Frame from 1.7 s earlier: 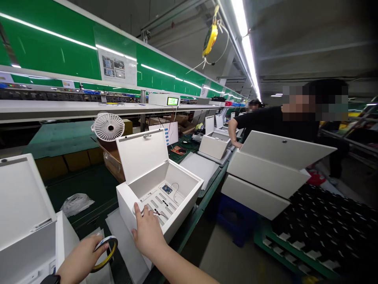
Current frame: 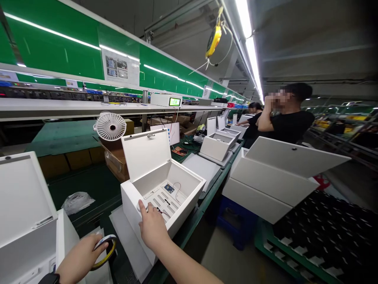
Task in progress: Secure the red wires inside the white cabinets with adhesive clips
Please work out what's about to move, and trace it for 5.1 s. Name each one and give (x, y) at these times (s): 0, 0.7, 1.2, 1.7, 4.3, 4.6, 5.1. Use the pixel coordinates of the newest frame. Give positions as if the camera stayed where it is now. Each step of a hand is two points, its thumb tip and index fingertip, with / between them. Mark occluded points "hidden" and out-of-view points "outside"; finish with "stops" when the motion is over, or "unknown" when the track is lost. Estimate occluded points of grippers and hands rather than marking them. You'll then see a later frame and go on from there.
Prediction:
roll of tape with yellow core: (103, 252) (102, 252) (102, 252) (102, 252) (107, 241) (83, 224) hidden
white cabinet with open lid: (161, 196) (165, 194) (165, 194) (165, 194) (191, 163) (171, 168) (171, 168)
white cabinet with open lid: (27, 239) (27, 239) (27, 239) (27, 239) (27, 239) (27, 239) outside
left hand: (107, 238)/(100, 252) (107, 239)/(100, 252) (108, 238)/(101, 253) (107, 239)/(101, 253) (109, 233)/(105, 245) (76, 229)/(73, 239) unknown
right hand: (143, 223)/(141, 201) (147, 217)/(146, 196) (147, 217)/(146, 196) (148, 219)/(146, 196) (177, 179)/(177, 170) (123, 213)/(120, 201) outside

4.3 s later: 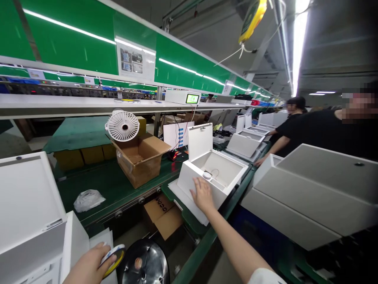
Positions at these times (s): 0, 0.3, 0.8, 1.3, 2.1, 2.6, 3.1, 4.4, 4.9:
roll of tape with yellow core: (112, 260) (85, 247) hidden outside outside outside hidden hidden outside
white cabinet with open lid: (211, 174) (196, 191) stops
white cabinet with open lid: (34, 241) (34, 241) outside outside (127, 230) (133, 229) (103, 263) stops
left hand: (115, 252)/(111, 264) (76, 255)/(74, 265) unknown
right hand: (192, 189)/(193, 179) (131, 228)/(129, 214) outside outside (171, 224)/(182, 235) (171, 217)/(171, 222) unknown

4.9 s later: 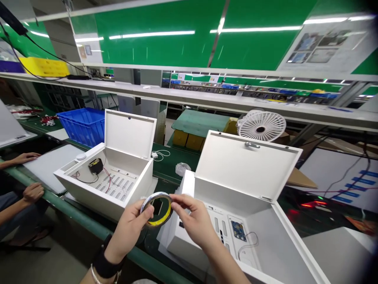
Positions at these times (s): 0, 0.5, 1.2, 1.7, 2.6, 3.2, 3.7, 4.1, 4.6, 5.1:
roll of tape with yellow core: (157, 209) (174, 207) (170, 204) (163, 202) (172, 209) (166, 202) (153, 200) (142, 203) (153, 212) (156, 238)
left hand: (153, 206)/(149, 218) (166, 216)/(171, 212) (165, 233)/(166, 217) (156, 225)/(158, 228) (159, 230)/(165, 228) (160, 222)/(164, 216) (153, 219)/(156, 213) (149, 222)/(150, 211) (162, 215)/(156, 204) (162, 216)/(160, 214)
right hand: (171, 202)/(167, 198) (189, 198)/(184, 193) (179, 193)/(175, 182) (174, 191)/(169, 178) (175, 188)/(171, 177) (178, 191)/(167, 177) (168, 203)/(158, 198) (157, 207)/(152, 203) unknown

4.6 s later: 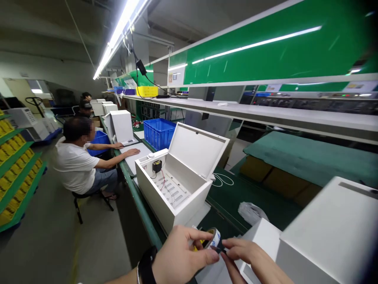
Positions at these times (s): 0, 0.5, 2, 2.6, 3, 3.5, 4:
roll of tape with yellow core: (207, 243) (207, 277) (168, 174) (151, 158) stops
thin red wires: (163, 180) (163, 180) (163, 180) (163, 180) (168, 186) (163, 191) (163, 190)
left hand: (221, 256)/(211, 236) (220, 256)/(213, 252) (171, 174)/(172, 177) (150, 153)/(151, 154) (151, 155)/(151, 156) stops

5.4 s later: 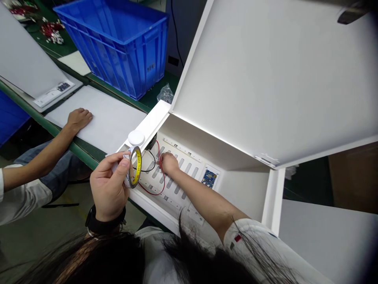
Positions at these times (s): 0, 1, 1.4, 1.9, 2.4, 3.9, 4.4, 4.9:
thin red wires: (162, 166) (164, 164) (165, 165) (164, 170) (171, 169) (165, 169) stops
right hand: (158, 162)/(161, 160) (161, 158)/(164, 156) (162, 165)/(162, 162) (161, 168)/(163, 166) (180, 163)/(179, 161) unknown

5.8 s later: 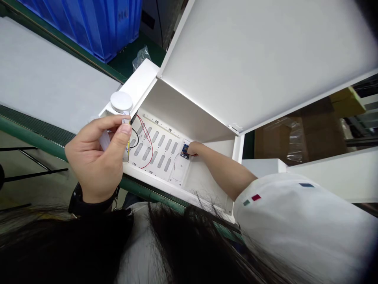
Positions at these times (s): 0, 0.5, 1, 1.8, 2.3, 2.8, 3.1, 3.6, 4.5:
roll of tape with yellow core: (126, 140) (126, 139) (126, 137) (147, 130) (186, 137) (187, 142) (176, 141) (169, 138) (171, 139)
left hand: (126, 124)/(130, 115) (127, 123)/(129, 115) (126, 124)/(128, 114) (153, 136)/(147, 111) (190, 149)/(191, 117) (189, 141)/(179, 142) (179, 140)/(176, 142) (171, 140)/(170, 140) (179, 137)/(177, 136)
right hand: (194, 157)/(193, 157) (193, 158)/(193, 157) (191, 160)/(190, 155) (180, 122)/(179, 125) (188, 136)/(187, 139) (198, 134)/(191, 130) (197, 139)/(185, 126) (186, 133)/(184, 141) (180, 129)/(184, 136)

